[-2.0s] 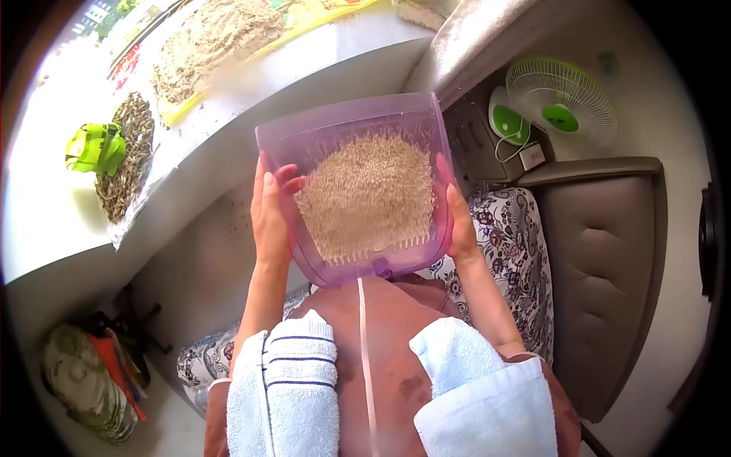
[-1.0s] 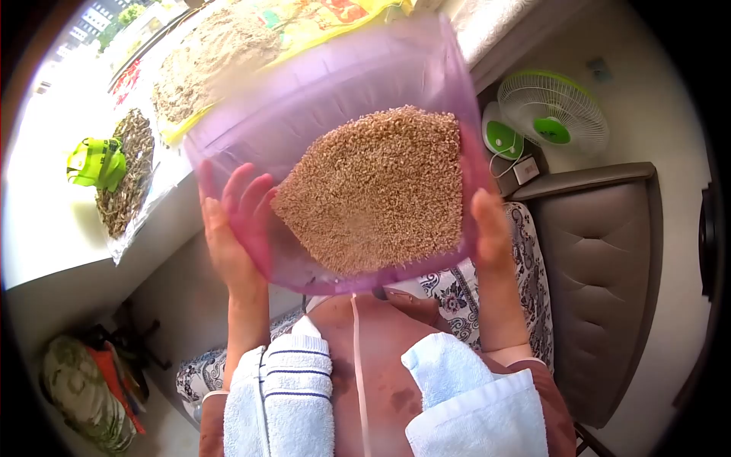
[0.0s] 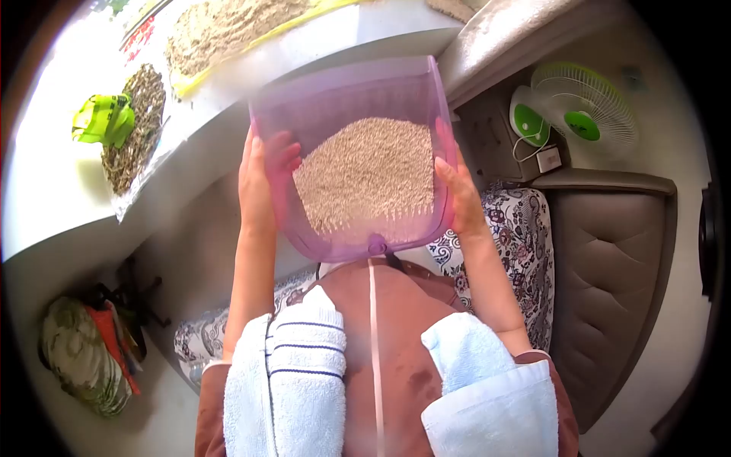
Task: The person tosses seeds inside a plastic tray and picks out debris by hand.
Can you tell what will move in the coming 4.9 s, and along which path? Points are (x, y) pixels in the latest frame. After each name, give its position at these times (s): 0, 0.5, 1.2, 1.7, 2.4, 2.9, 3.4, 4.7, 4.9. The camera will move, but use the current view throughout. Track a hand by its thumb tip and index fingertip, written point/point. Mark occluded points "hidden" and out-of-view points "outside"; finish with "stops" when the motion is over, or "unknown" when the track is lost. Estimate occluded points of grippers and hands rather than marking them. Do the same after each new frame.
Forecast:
translucent purple plastic tray of seeds: (354, 162) (325, 167) (346, 156) (342, 137) (326, 148) (292, 168) (289, 166) (285, 188) (316, 167)
left hand: (256, 139)/(259, 121) (231, 150)/(235, 128) (245, 142)/(251, 120) (227, 133)/(236, 108) (237, 153)/(240, 135) (217, 175)/(223, 160) (221, 173)/(225, 159) (223, 198)/(226, 184) (252, 185)/(248, 174)
right hand: (440, 157)/(434, 125) (403, 188)/(413, 130) (453, 149)/(434, 121) (454, 145)/(445, 109) (395, 139)/(392, 109) (350, 156)/(352, 128) (349, 154)/(346, 128) (333, 174)/(332, 150) (367, 146)/(355, 127)

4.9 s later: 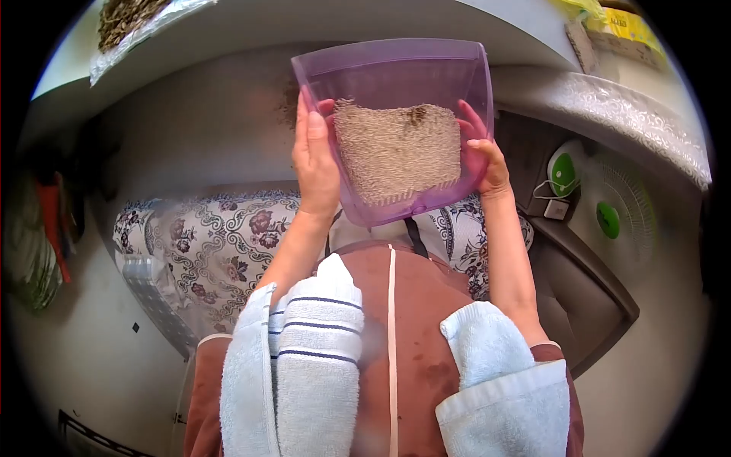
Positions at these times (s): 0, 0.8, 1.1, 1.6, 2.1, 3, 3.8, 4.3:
translucent purple plastic tray of seeds: (397, 130) (339, 134) (374, 131) (355, 132) (344, 135) (367, 125) (329, 140) (332, 113)
left hand: (305, 112)/(298, 88) (241, 113)/(249, 90) (270, 117)/(275, 92) (251, 115)/(259, 92) (244, 121)/(252, 99) (267, 121)/(269, 98) (230, 138)/(243, 121) (239, 161)/(250, 148)
right hand: (466, 144)/(454, 104) (413, 148)/(415, 111) (445, 154)/(448, 109) (423, 163)/(433, 113) (407, 159)/(418, 114) (439, 140)/(434, 98) (409, 143)/(398, 102) (479, 128)/(454, 88)

